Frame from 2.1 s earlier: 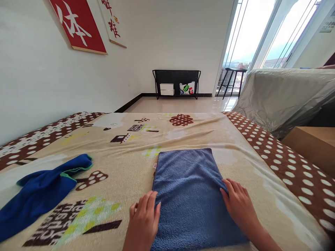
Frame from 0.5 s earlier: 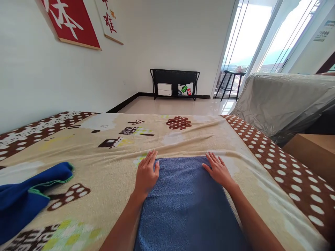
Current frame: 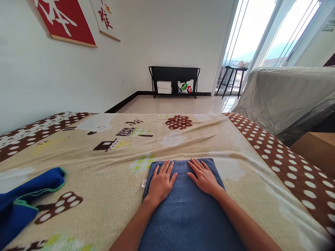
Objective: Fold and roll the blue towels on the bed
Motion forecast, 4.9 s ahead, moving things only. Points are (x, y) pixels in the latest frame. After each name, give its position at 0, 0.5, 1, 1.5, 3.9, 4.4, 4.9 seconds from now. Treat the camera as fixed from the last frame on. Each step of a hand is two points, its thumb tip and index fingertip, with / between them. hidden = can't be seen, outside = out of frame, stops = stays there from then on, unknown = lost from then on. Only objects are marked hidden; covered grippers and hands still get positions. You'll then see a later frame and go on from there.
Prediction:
slate blue terry towel: (187, 206) (188, 209) (189, 224) (188, 231) (189, 221) stops
right hand: (188, 174)/(188, 162) (198, 169)/(200, 158) (188, 195)/(185, 177) (218, 228)/(213, 204) outside outside/(259, 244) outside/(259, 244)

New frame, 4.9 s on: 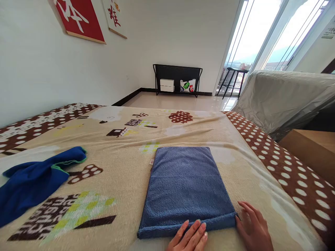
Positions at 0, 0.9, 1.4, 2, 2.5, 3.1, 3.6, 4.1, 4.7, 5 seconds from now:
slate blue terry towel: (186, 190) (187, 189) (187, 189) (188, 189) (187, 189) (187, 185) (186, 185) (187, 184) (186, 192) (187, 197)
right hand: (236, 217)/(239, 204) (191, 245)/(184, 222) outside/(199, 217) (236, 237)/(228, 215) (238, 228)/(230, 213) (233, 213)/(229, 208) (232, 212)/(231, 209) (232, 210)/(232, 209) (240, 225)/(237, 218) (237, 224)/(239, 218)

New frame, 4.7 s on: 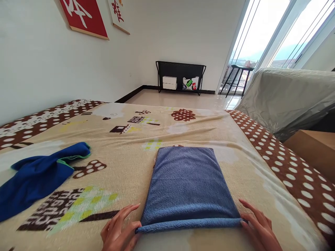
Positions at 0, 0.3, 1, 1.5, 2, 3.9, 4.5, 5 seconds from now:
slate blue terry towel: (188, 190) (189, 195) (188, 192) (189, 193) (190, 193) (187, 201) (187, 198) (187, 197)
right hand: (243, 224)/(240, 218) (239, 223)/(241, 217) (217, 231)/(210, 219) (196, 230)/(192, 215) (198, 231)/(190, 216) (235, 223)/(235, 215) (223, 222)/(223, 205) (208, 216)/(208, 198)

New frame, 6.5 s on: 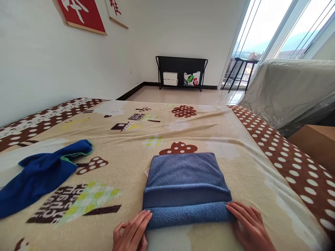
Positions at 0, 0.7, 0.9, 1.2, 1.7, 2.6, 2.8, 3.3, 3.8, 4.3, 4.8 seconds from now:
left hand: (141, 230)/(155, 214) (142, 220)/(153, 208) (179, 226)/(190, 214) (164, 223)/(171, 208) (142, 199)/(146, 189) (156, 168)/(150, 171) (154, 164)/(149, 168) (152, 159)/(149, 162) (150, 158)/(147, 160) (154, 160)/(151, 162) (153, 160)/(155, 157)
right hand: (235, 221)/(227, 208) (228, 213)/(220, 204) (203, 222)/(193, 213) (213, 220)/(210, 202) (231, 194)/(227, 186) (213, 164)/(211, 161) (213, 164)/(213, 165) (215, 159)/(215, 160) (217, 158)/(217, 158) (212, 160)/(212, 161) (215, 158)/(213, 156)

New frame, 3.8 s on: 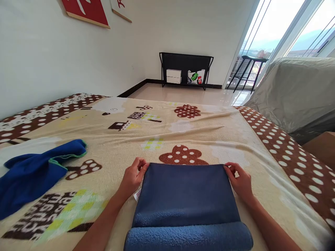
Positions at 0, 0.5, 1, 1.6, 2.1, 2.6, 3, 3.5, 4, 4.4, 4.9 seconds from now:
slate blue terry towel: (187, 208) (187, 210) (187, 209) (187, 207) (187, 211) (186, 214) (185, 213) (185, 218) (186, 213) (186, 216) (186, 214)
left hand: (148, 165)/(145, 167) (153, 166)/(150, 169) (151, 167)/(154, 164) (170, 192)/(175, 171) (155, 174)/(160, 164) outside/(153, 243) (131, 247)/(148, 231) (144, 245)/(160, 226) (156, 237)/(160, 214) outside/(187, 234) (139, 243)/(157, 226)
right hand: (225, 167)/(225, 167) (218, 169)/(219, 170) (223, 167)/(219, 164) (205, 192)/(199, 173) (217, 181)/(209, 171) outside/(224, 236) (232, 243)/(227, 227) (231, 247)/(217, 231) (221, 244)/(220, 221) (213, 250)/(203, 233) (235, 244)/(224, 225)

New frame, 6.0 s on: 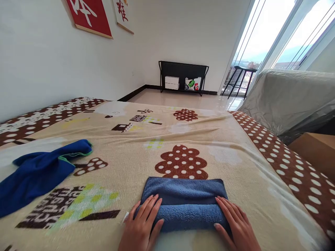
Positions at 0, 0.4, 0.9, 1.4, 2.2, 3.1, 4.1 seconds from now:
slate blue terry towel: (186, 206) (186, 209) (185, 206) (186, 203) (185, 205) (186, 201) (186, 197)
left hand: (160, 219)/(163, 200) (180, 219)/(191, 203) (157, 201)/(158, 186) (144, 223)/(158, 205) (172, 214)/(181, 194) (173, 211)/(188, 191) (150, 204)/(165, 186)
right hand: (216, 222)/(216, 200) (195, 220)/(188, 203) (214, 204)/(214, 188) (229, 224)/(220, 206) (204, 216)/(199, 195) (196, 212)/(187, 191) (225, 205)/(212, 188)

